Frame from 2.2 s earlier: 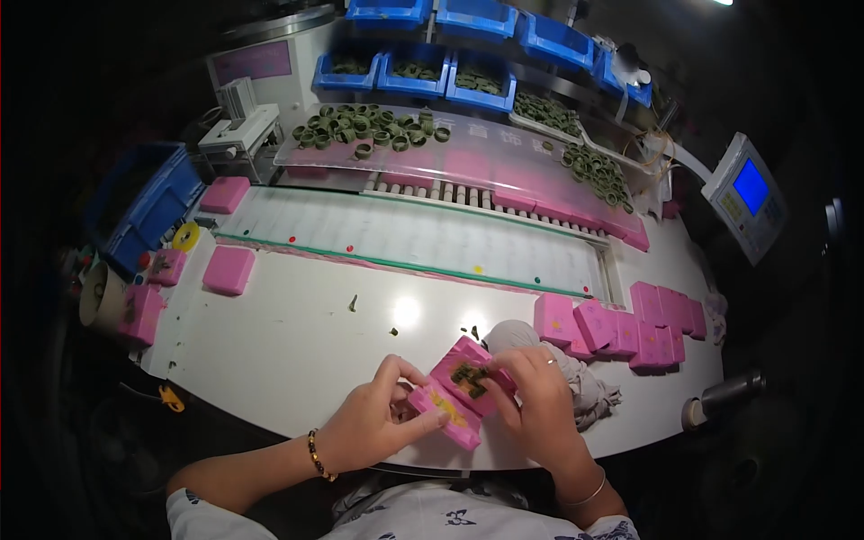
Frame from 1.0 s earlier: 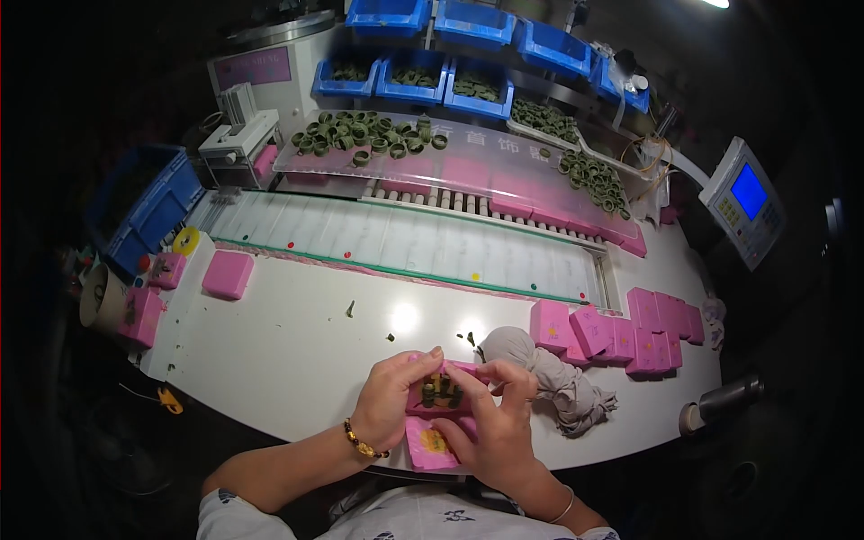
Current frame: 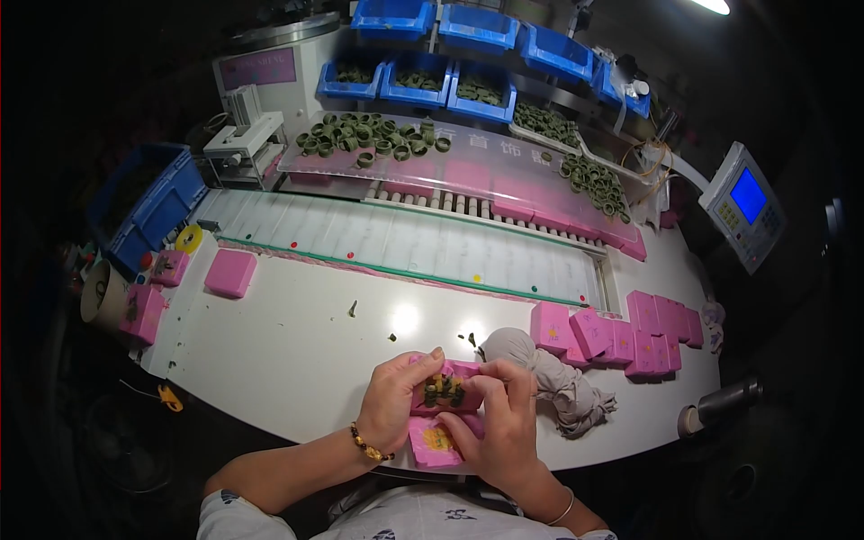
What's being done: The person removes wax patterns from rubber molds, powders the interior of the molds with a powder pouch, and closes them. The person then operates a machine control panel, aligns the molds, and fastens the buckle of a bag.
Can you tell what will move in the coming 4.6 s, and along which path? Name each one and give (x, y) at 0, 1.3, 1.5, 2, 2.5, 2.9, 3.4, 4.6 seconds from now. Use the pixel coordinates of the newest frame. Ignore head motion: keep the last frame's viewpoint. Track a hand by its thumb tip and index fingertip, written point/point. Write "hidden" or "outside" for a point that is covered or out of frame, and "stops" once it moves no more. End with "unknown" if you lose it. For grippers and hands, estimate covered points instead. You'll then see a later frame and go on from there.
pink rubber mold with blue inserts: (443, 412) (439, 395) (433, 396) (467, 397) (457, 418) stops
green wax ring pattern: (443, 391) (441, 430) (433, 440) (518, 360) (464, 390) (459, 385) (474, 389) hidden
left hand: (433, 350)/(439, 369) (434, 354)/(437, 365) (424, 347)/(428, 360) (461, 442)/(473, 417) (477, 401)/(478, 397) (448, 393)/(467, 373) (455, 389)/(487, 360) (396, 380)/(403, 365)
right hand: (450, 416)/(470, 386) (433, 428)/(432, 409) (435, 445)/(427, 419) (556, 342)/(507, 336) (480, 390)/(472, 356) (506, 365)/(516, 329) (490, 384)/(494, 372) (571, 178)/(570, 175)

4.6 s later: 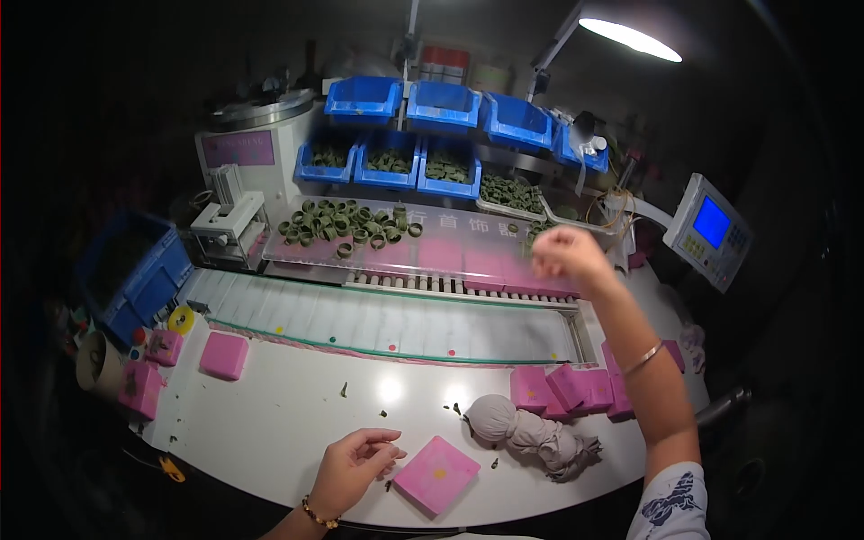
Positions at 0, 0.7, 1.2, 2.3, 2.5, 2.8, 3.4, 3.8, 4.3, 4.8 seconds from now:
pink rubber mold with blue inserts: (436, 474) (458, 462) (459, 460) (459, 458) (458, 457) (455, 457) (451, 459) (448, 460) (451, 467) (450, 472)
grey cloth powder pouch: (531, 435) (531, 435) (531, 435) (531, 435) (531, 435) (531, 435) (531, 435) (526, 415) (505, 406) (502, 413)
left hand: (391, 451)/(395, 437) (455, 470)/(447, 444) (429, 427)/(421, 414) (428, 468)/(445, 432) (437, 477)/(452, 440) (441, 490)/(451, 443) unknown
right hand: (535, 251)/(534, 248) (483, 473)/(481, 426) (458, 519)/(458, 506) (449, 501)/(448, 449) (446, 504)/(452, 454) (448, 503)/(451, 458) (499, 461)/(504, 421) (531, 427)/(504, 396) (490, 430)/(455, 402) (487, 442)/(458, 413)

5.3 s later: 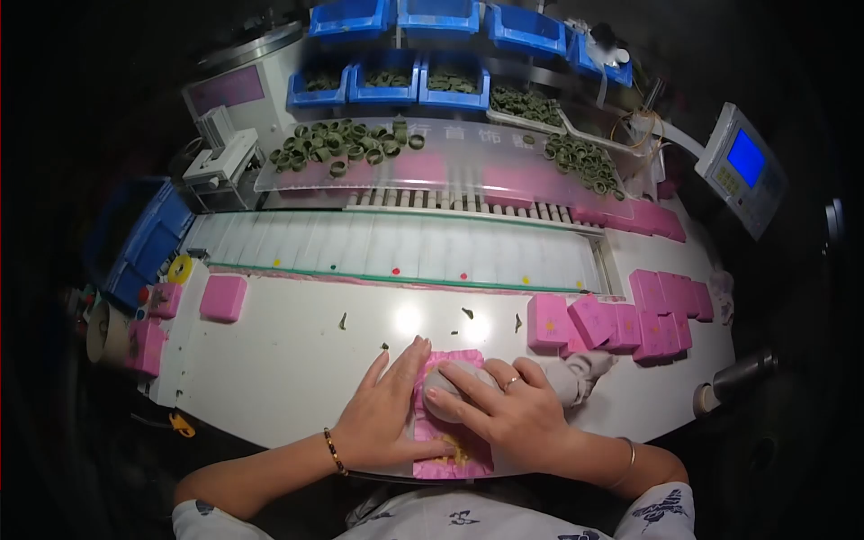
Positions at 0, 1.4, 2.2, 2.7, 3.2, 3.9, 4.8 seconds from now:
pink rubber mold with blue inserts: (452, 418) (451, 412) (456, 404) (469, 424) (482, 441) (485, 438) (469, 434)
grey cloth powder pouch: (502, 387) (532, 439) (577, 391) stops
left hand: (450, 447)/(419, 342) (450, 470)/(426, 376) (444, 407)/(432, 370) (455, 423)/(452, 395) (458, 443)/(460, 430) (451, 430)/(464, 421) (446, 422)/(448, 390)
right hand: (467, 415)/(440, 387) (519, 456)/(485, 440) (469, 407)/(481, 361) (473, 426)/(476, 400) (488, 448)/(491, 423) (486, 448)/(496, 428) (480, 446)/(481, 403)

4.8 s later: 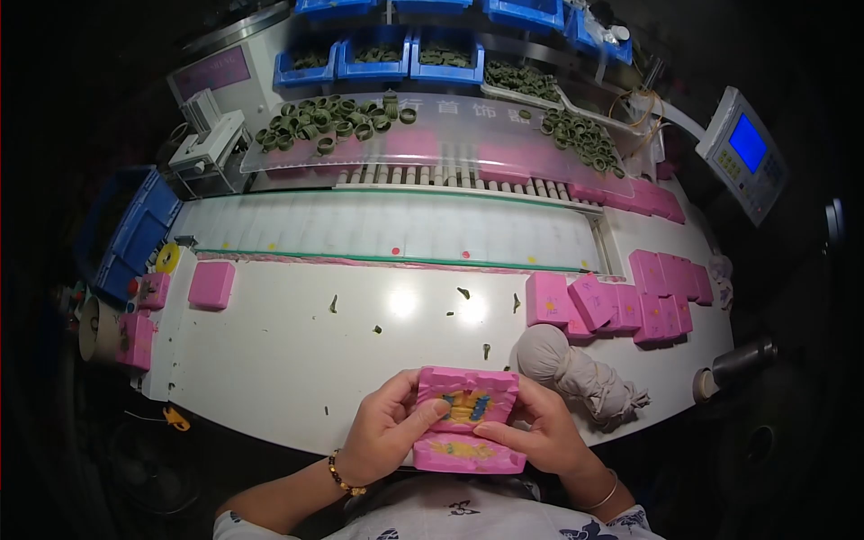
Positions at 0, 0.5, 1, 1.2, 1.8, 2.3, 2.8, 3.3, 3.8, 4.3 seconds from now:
pink rubber mold with blue inserts: (467, 421) (469, 424) (471, 427) (469, 429) (459, 413) (439, 373) (443, 387) (303, 199) (187, 206) (187, 206)
pink rubber mold with red mark: (211, 283) (211, 283) (211, 283) (211, 283) (211, 283) (211, 283) (211, 283) (211, 283) (212, 279) (399, 374)
left hand: (443, 410)/(445, 375) (451, 429)/(448, 378) (452, 426)/(456, 387) (450, 423)/(455, 390) (421, 390)/(444, 376) (434, 407)/(420, 366) (454, 419)/(454, 356) (357, 219)/(321, 198) (236, 283)/(197, 260) (424, 401)/(379, 324)
right hand: (479, 434)/(479, 388) (487, 422)/(487, 391) (484, 425)/(485, 402) (481, 427)/(484, 402) (491, 419)/(483, 393) (475, 419)/(495, 347) (471, 412)/(462, 368) (469, 416)/(459, 389) (475, 416)/(464, 396) (460, 421)/(463, 394)

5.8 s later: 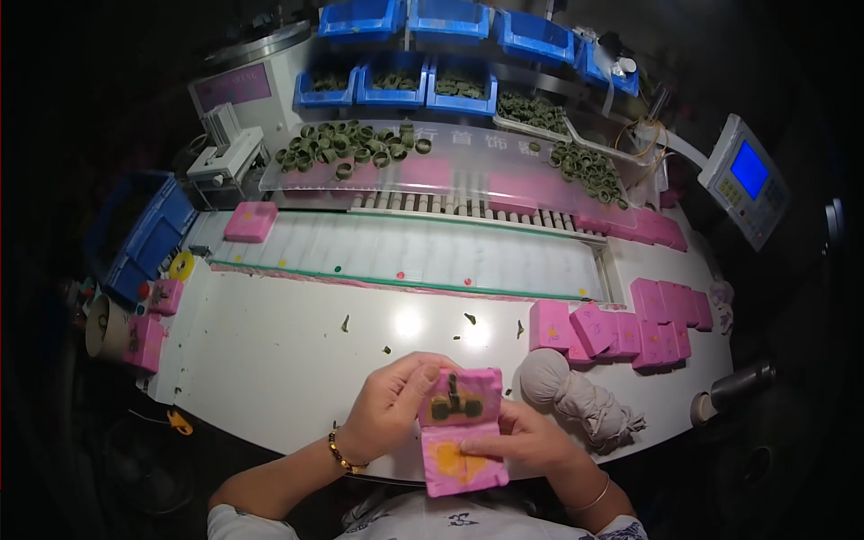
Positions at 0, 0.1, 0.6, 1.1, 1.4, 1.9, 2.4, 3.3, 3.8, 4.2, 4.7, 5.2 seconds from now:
pink rubber mold with red mark: (462, 429) (456, 445) (461, 465) (483, 427) (477, 433) (467, 441) (472, 438) (480, 409) (469, 405) stops
green wax pattern with stem: (455, 402) (455, 402) (455, 402) (491, 414) (484, 416) (473, 418) (472, 425) (417, 388) (417, 400) (460, 363) hidden hidden
left hand: (434, 371)/(452, 371) (447, 382)/(464, 384) (470, 382)/(477, 397) (495, 438)/(485, 384) (484, 433)/(476, 401) (466, 430)/(461, 414) (471, 426)/(459, 409) (414, 363)/(425, 358) (425, 387)/(414, 342) (441, 365)/(436, 341) (504, 101)/(466, 96) (481, 439)/(467, 372)
right hand: (463, 445)/(448, 422) (451, 453)/(439, 425) (459, 468)/(460, 442) (473, 433)/(481, 410) (474, 442)/(475, 419) (460, 451)/(463, 427) (464, 445)/(470, 413) (485, 425)/(514, 409) (486, 447)/(498, 435) (529, 442)/(538, 440) (537, 439)/(548, 437) (532, 437)/(543, 427)

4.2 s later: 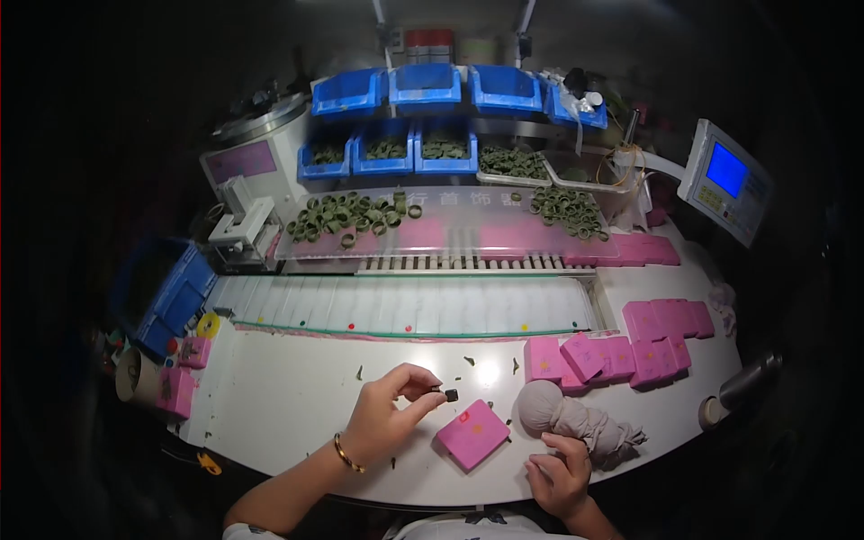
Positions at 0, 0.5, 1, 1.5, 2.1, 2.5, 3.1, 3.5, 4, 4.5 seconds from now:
grey cloth powder pouch: (578, 421) (578, 421) (578, 421) (578, 421) (578, 421) (571, 422) (531, 409) (575, 442) (600, 435) (600, 435)
pink rubber mold with red mark: (473, 435) (473, 435) (475, 434) (473, 437) (470, 446) (472, 446) (467, 449) (472, 439) (471, 428) (465, 412)
left hand: (440, 400)/(434, 381) (474, 167)/(445, 163) (483, 463)/(466, 405) (457, 469)/(471, 427) (452, 498)/(453, 417) (454, 497)/(440, 403) (456, 492)/(432, 394) (460, 489)/(435, 396) (450, 440)/(446, 419) (472, 440)/(447, 404)
right hand: (529, 464)/(535, 460) (537, 461)/(545, 457) (529, 458)/(536, 447) (515, 460)/(506, 445) (509, 493)/(501, 475) (562, 439)/(546, 400) (524, 435)/(493, 408) (566, 455)/(544, 429) (492, 444)/(490, 419) (482, 418)/(481, 405)

